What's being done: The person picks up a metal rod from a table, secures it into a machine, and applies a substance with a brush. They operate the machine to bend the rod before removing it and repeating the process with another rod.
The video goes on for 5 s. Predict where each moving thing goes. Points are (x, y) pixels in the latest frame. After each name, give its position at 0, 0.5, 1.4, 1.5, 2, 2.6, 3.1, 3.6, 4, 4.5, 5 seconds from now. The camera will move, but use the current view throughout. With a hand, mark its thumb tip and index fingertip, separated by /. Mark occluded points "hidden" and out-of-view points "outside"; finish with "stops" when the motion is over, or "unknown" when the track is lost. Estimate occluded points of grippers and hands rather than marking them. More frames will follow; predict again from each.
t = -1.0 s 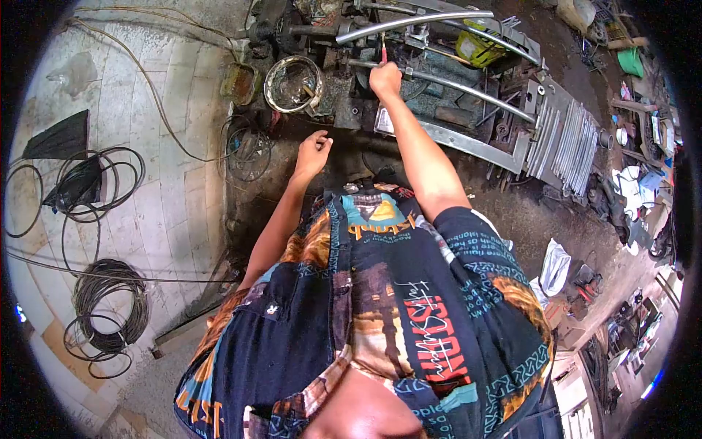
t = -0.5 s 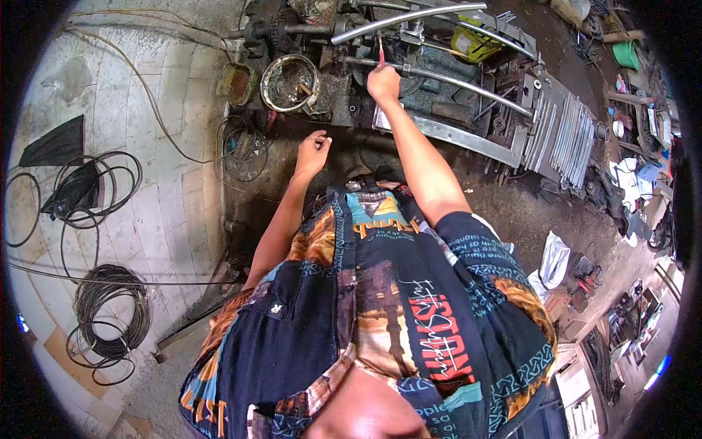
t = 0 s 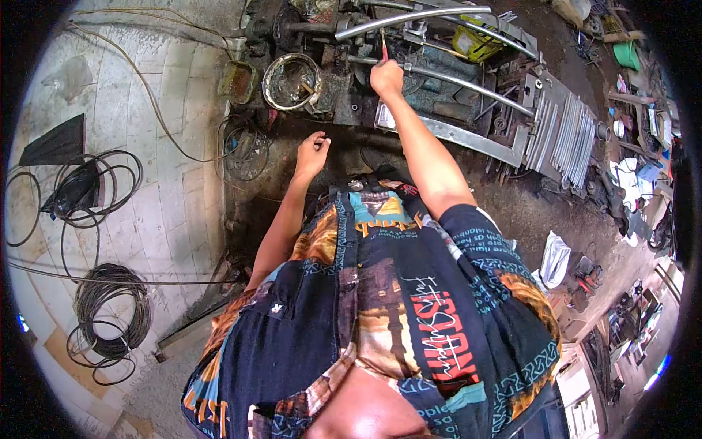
red-handled brush: (384, 48) (382, 57) (383, 60) (383, 53) (386, 52) (383, 48) (385, 73) (384, 72) (382, 46) (380, 66) (336, 90)
right hand: (382, 61)/(383, 70) (379, 67)/(381, 76) (382, 69)/(384, 79) (381, 63)/(383, 73) (382, 67)/(385, 72) (379, 63)/(383, 70) (384, 88)/(388, 96) (383, 83)/(388, 94) (379, 59)/(382, 66) (378, 79)/(382, 90) (347, 101)/(353, 100)

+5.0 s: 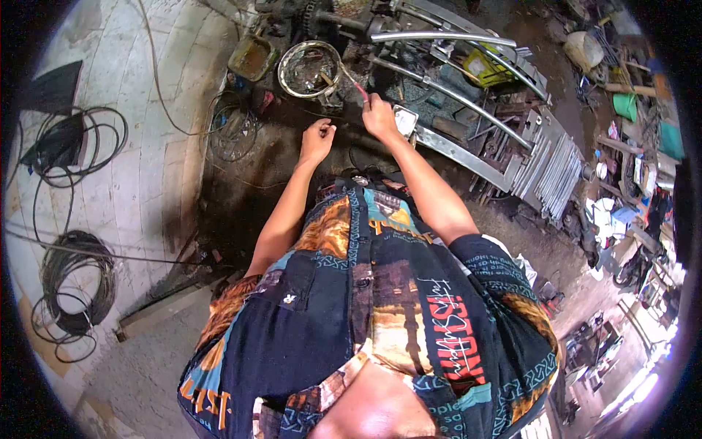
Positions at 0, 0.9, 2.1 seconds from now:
red-handled brush: (358, 87) (335, 73) (335, 73)
left hand: (333, 127)/(327, 121) (341, 127)/(335, 120) (414, 150)/(404, 148)
right hand: (366, 100)/(371, 101) (367, 104)/(369, 90) (434, 40)/(433, 23)

